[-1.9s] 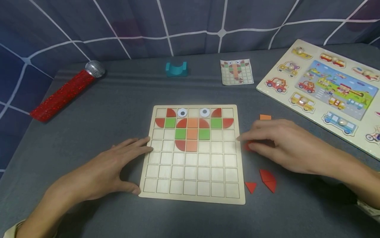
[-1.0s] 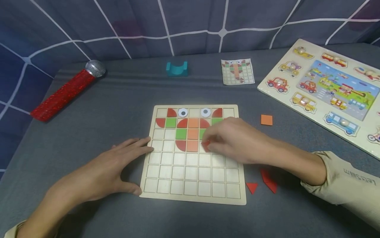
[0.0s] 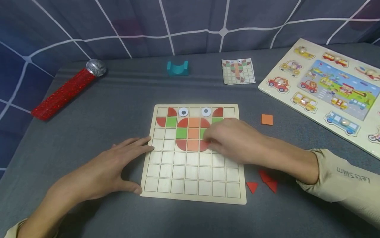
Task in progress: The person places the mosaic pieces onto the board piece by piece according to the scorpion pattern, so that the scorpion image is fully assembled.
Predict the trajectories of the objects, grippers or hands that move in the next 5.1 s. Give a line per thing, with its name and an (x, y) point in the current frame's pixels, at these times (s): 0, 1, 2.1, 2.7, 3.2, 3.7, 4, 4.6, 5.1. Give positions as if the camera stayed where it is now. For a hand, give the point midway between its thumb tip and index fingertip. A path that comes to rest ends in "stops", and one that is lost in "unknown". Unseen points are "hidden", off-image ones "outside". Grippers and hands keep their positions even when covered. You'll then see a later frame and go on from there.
orange square tile: (267, 120) (267, 120) (267, 120) (267, 120) (267, 127) (261, 131) (246, 136) (201, 153) (191, 158)
right hand: (206, 146) (204, 154) (255, 181) (267, 128) (264, 130) (259, 132) (244, 141) (202, 158) (191, 162)

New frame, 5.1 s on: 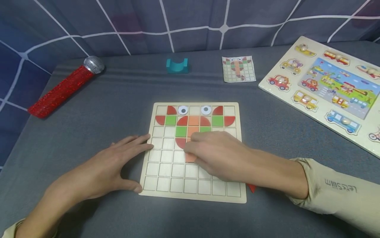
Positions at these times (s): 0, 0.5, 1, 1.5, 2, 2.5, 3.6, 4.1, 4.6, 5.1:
red quarter-circle tile: (265, 174) (265, 174) (265, 174) (265, 174) (265, 174) (265, 172) (244, 168) (237, 170) (216, 169) (192, 171)
right hand: (191, 161) (190, 160) (191, 161) (213, 165) (247, 175) (253, 178) (241, 176) (235, 177) (211, 172) (192, 175)

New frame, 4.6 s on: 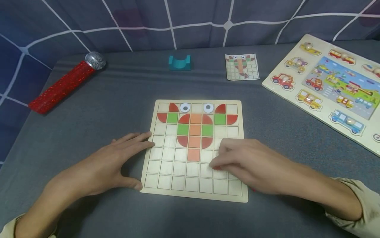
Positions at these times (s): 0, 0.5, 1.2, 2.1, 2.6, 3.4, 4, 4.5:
red quarter-circle tile: (218, 168) (194, 170) stops
right hand: (213, 171) (194, 174) (194, 179) (193, 177) (192, 176) (197, 173) (195, 172) (195, 175)

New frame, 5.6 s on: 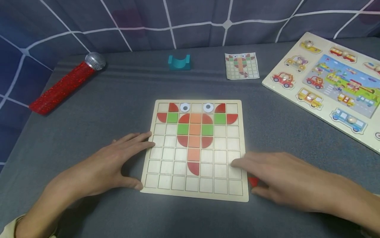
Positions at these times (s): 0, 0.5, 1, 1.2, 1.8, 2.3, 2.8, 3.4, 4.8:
red triangle tile: (254, 182) (254, 180) (229, 171) (216, 170) (205, 173) stops
right hand: (239, 180) (245, 180) (221, 173) (208, 172) (196, 177) (200, 176) (200, 178) (201, 179) (271, 192)

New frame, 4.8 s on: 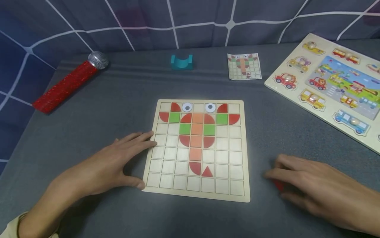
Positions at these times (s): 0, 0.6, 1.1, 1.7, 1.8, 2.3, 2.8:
red quarter-circle tile: (279, 185) (274, 183) (247, 185) (219, 187) (214, 187) (208, 189) (206, 185)
right hand: (273, 192) (270, 190) (242, 191) (212, 191) (208, 190) (202, 192) (202, 187)

